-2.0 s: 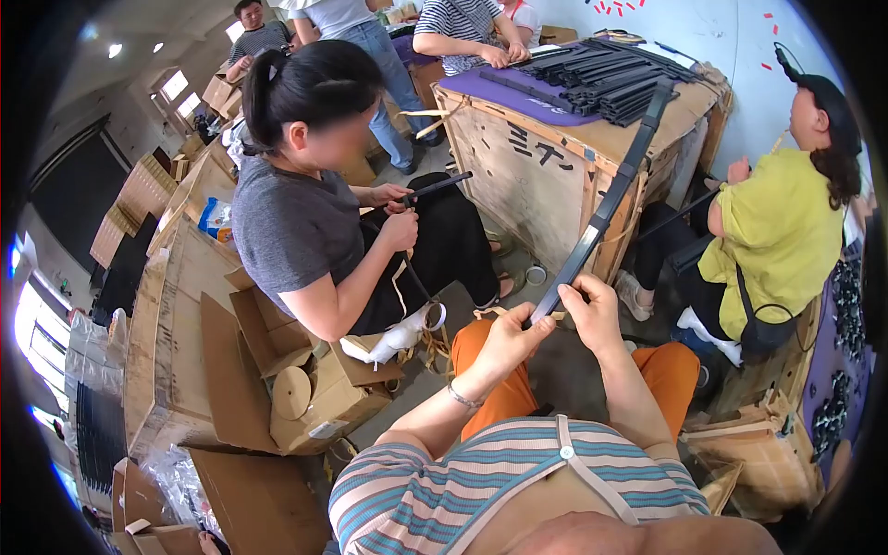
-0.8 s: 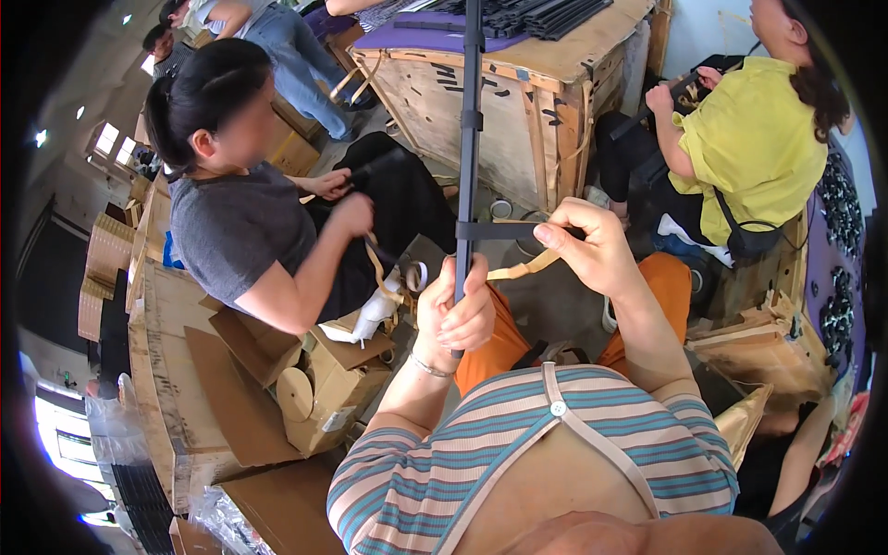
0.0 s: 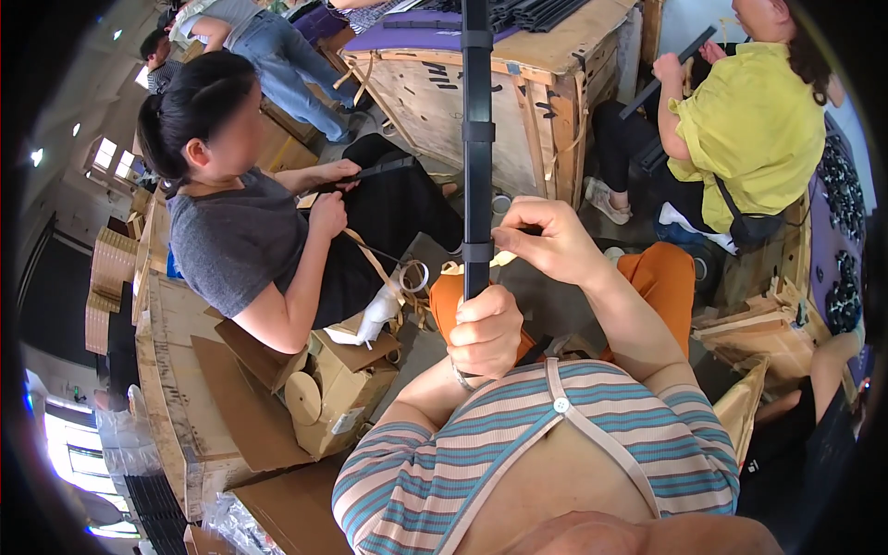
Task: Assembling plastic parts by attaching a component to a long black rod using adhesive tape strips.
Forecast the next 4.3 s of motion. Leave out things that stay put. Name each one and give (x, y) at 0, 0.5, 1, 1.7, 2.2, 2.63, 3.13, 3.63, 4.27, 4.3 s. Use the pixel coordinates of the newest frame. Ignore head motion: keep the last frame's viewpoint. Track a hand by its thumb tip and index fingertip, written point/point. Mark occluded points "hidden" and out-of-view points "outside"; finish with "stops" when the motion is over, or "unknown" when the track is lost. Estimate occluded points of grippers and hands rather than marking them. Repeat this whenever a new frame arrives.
long black plastic rod: (477, 160) (471, 170) (478, 161) (447, 169) (457, 182) (486, 146) (487, 90) (465, 44) (480, 33) (479, 35)
black adhesive tape strip with yellow backing: (505, 254) (470, 248) (500, 249) (491, 268) (486, 240) (535, 245) (547, 234) (554, 232) (562, 194) (561, 191)
left hand: (467, 311)/(458, 318) (463, 249)/(494, 302) (449, 246)/(485, 269) (441, 242)/(468, 286) (437, 237)/(464, 301) (473, 228)/(491, 272) (498, 172)/(501, 170) (461, 85)/(483, 83) (473, 82)/(496, 77) (475, 86)/(501, 85)
right hand: (497, 237)/(503, 240) (490, 249)/(489, 238) (495, 256)/(498, 241) (475, 248)/(476, 256) (484, 216)/(467, 221) (504, 233)/(484, 223) (557, 224)/(547, 227) (559, 220)/(552, 226) (564, 187)/(554, 190) (565, 181)/(555, 183)

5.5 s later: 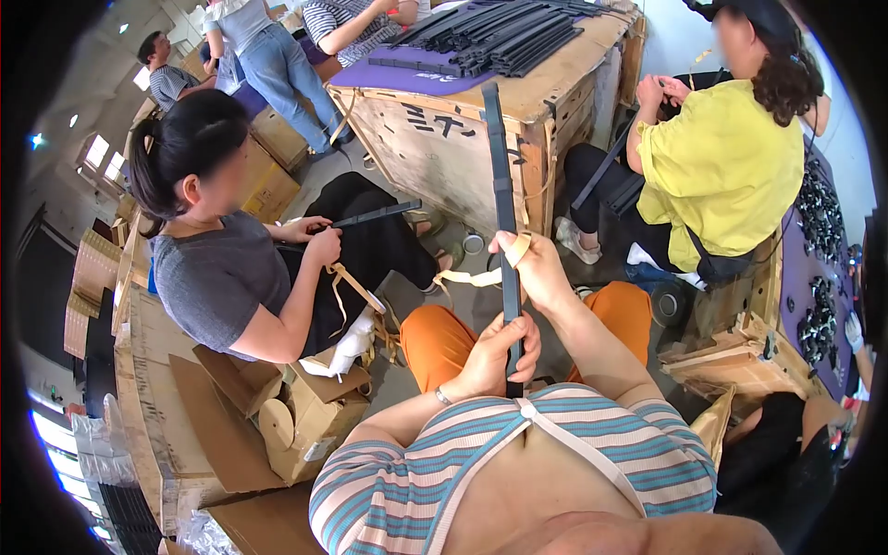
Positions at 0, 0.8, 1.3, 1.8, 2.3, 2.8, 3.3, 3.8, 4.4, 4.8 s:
long black plastic rod: (506, 229) (511, 240) (463, 190) (423, 75) (409, 68) stops
long black plastic rod: hidden hidden hidden hidden hidden (513, 75) (489, 144) (402, 207) (461, 278) (476, 276)
black adhesive tape strip with yellow backing: (513, 255) (511, 270) (518, 215) (526, 238) (514, 242) (507, 242) (532, 288) (503, 215) (516, 267) (522, 259)
left hand: (522, 316)/(526, 330) (518, 318)/(527, 334) (486, 228)/(495, 236) (437, 66)/(429, 75) (504, 53)/(500, 54) (518, 110)/(512, 116) (488, 241)/(494, 247) (413, 290)/(428, 254) (450, 313)/(462, 312) (473, 290)/(478, 301)
right hand: (500, 232)/(494, 250) (501, 249)/(500, 268) (518, 208)/(510, 206) (539, 249)/(533, 259) (524, 251)/(519, 262) (526, 249)/(524, 258) (516, 260)/(519, 273) (527, 240)/(523, 244) (530, 246)/(527, 254) (527, 244)/(533, 248)

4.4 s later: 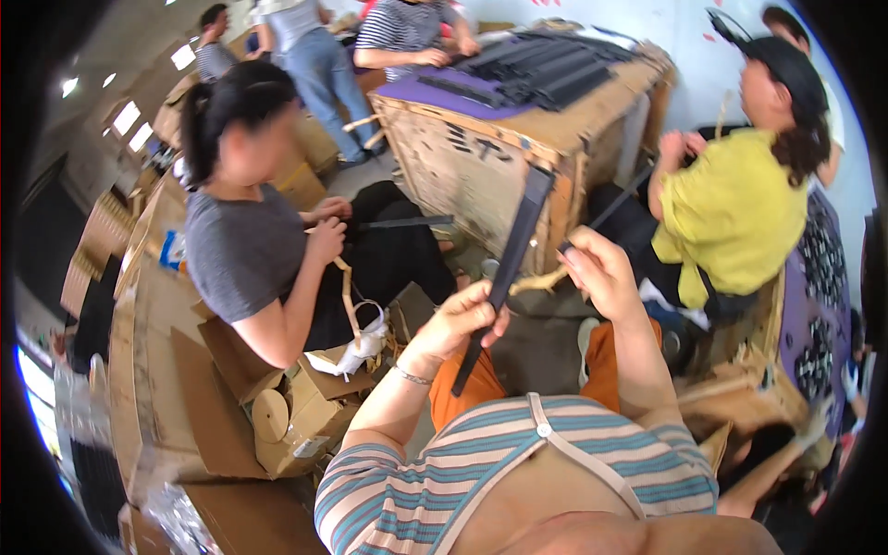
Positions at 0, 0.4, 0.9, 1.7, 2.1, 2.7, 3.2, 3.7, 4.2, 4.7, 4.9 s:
long black plastic rod: (505, 275) (514, 279) (513, 281) (511, 282) (528, 292) (495, 280) (482, 276) (491, 279) (494, 283) stops
black adhesive tape strip with yellow backing: (555, 271) (562, 264) (547, 276) (539, 272) (515, 286) (540, 273) (536, 274) (539, 274) (542, 275) stops
left hand: (492, 304)/(500, 308) (511, 291)/(512, 303) unknown
right hand: (570, 253)/(566, 261) (568, 251)/(571, 256) (542, 257)/(546, 261) (533, 255)/(539, 261) (539, 265)/(549, 273) (541, 258)/(553, 266) (536, 258)/(542, 266) (536, 258)/(549, 269) (540, 257)/(557, 272) (541, 260)/(558, 274) (545, 266)/(560, 278)

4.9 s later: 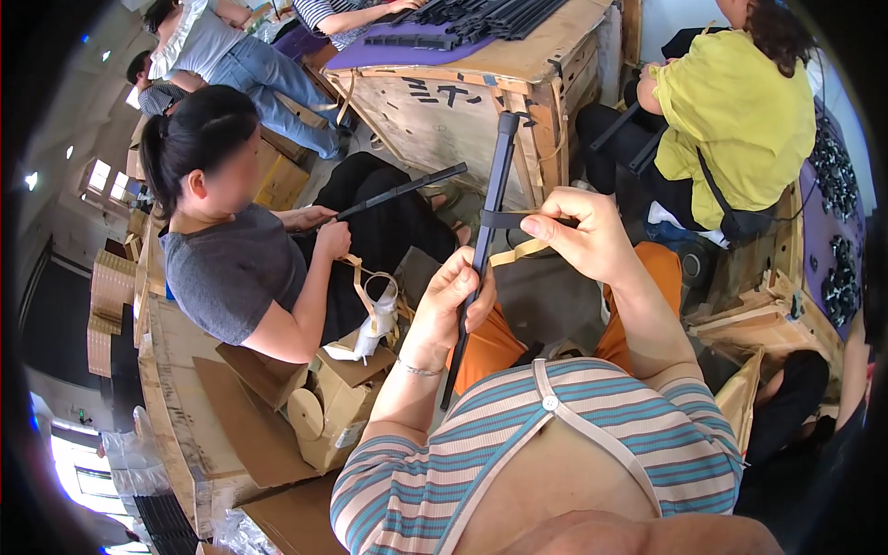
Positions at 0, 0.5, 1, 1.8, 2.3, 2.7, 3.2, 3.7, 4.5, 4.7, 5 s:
long black plastic rod: (480, 254) (457, 248) (478, 255) (475, 252) (467, 249) (484, 256) (426, 241) (455, 237) (472, 245) (480, 239) (479, 239)
black adhesive tape strip with yellow backing: (530, 239) (531, 241) (531, 248) (451, 227) (440, 195) (509, 221) (478, 245) (476, 246) (497, 255) stops
left hand: (468, 270)/(486, 273) (440, 274)/(470, 280) (449, 275)/(482, 307) (452, 267)/(483, 304) (450, 264)/(469, 304) (464, 262)/(501, 296) (453, 229)/(459, 243) (486, 246)/(483, 257) (469, 276)/(497, 277) stops
right hand: (525, 226)/(548, 235) (529, 230)/(565, 239) (523, 231)/(547, 238) (484, 225)/(478, 227) (474, 210)/(456, 207) (505, 194)/(484, 177) (502, 261)/(476, 228) (494, 272)/(496, 266) (502, 245)/(507, 247) (497, 236)/(503, 237) (493, 238)/(500, 239)

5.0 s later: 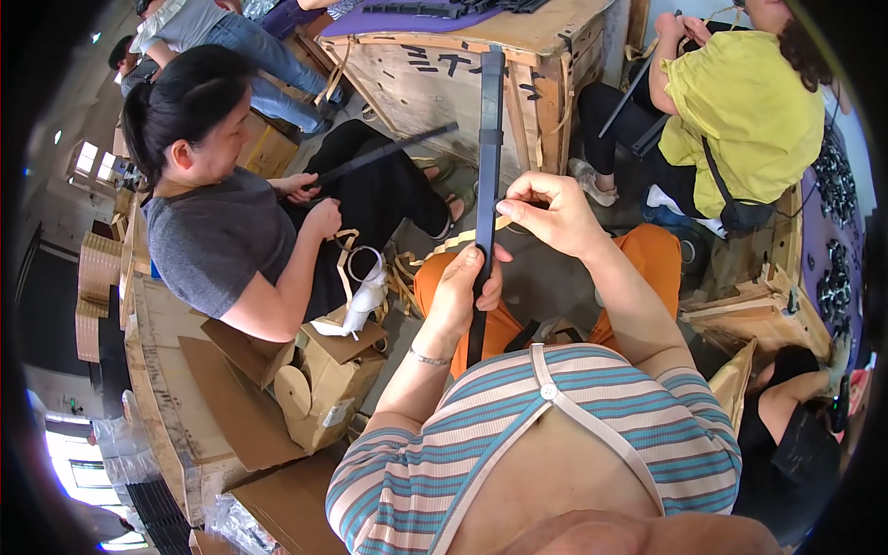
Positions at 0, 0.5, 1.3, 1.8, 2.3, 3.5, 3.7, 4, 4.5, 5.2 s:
long black plastic rod: (486, 208) (486, 209) (486, 207) (502, 214) (467, 212) (479, 213) (457, 210) (461, 211) (477, 209) (482, 206)
black adhesive tape strip with yellow backing: (504, 219) (504, 224) (498, 226) (483, 250) (514, 231) (517, 242) (529, 245) (527, 244) (524, 242) (461, 222)
left hand: (474, 247)/(505, 257) (474, 245)/(504, 257) (475, 248)/(494, 266) (491, 261)/(511, 281) (472, 259)/(479, 266) (469, 258)/(483, 261) (440, 254)/(470, 273) (436, 255)/(470, 284) (445, 249)/(479, 297) (457, 242)/(484, 289)
right hand: (503, 208)/(510, 209) (503, 211)/(508, 213) (492, 216)/(501, 219) (504, 231)/(506, 232) (517, 225)/(533, 229) (531, 239)/(554, 246) (542, 238)/(564, 247) (542, 237)/(564, 244) (535, 232)/(561, 242) (502, 232)/(500, 235)

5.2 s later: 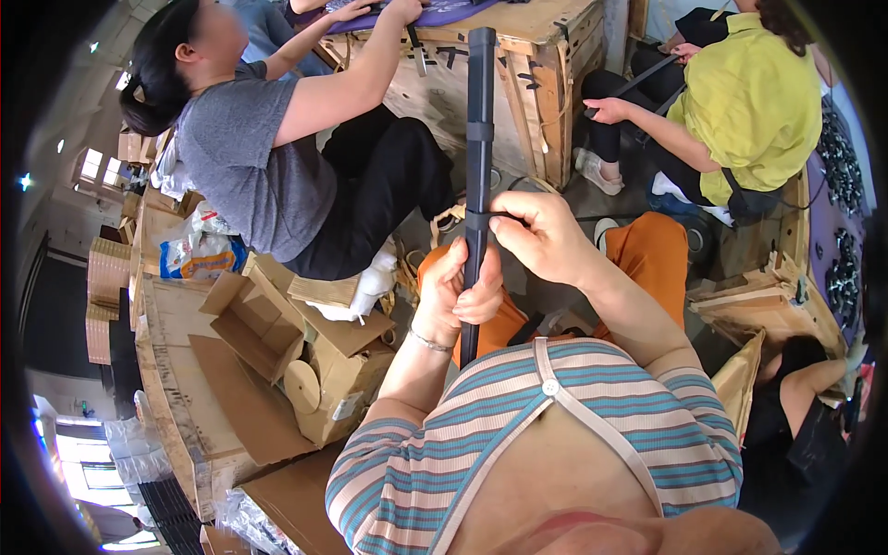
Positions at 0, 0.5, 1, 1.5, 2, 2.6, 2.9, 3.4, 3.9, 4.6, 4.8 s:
long black plastic rod: (476, 198) (463, 166) (480, 178) (524, 167) (467, 146) (467, 163) (482, 162) (494, 169) stops
black adhesive tape strip with yellow backing: (455, 215) (495, 226) (462, 158) (502, 129) (492, 222) (497, 234) (510, 202) (508, 208) (506, 214) stops
left hand: (452, 235)/(480, 281) (450, 251)/(471, 296) (479, 224)/(468, 261) (482, 251)/(514, 287) (481, 222)/(483, 222) (496, 229)/(495, 237) (501, 241)/(498, 244) (502, 249)/(497, 253) unknown
right hand: (496, 223)/(495, 226) (513, 223)/(511, 235) (493, 191)/(474, 192) (536, 138)/(519, 139) (507, 241)/(502, 253) (515, 248)/(531, 251) (521, 204)/(520, 214) (504, 199)/(506, 203) stops

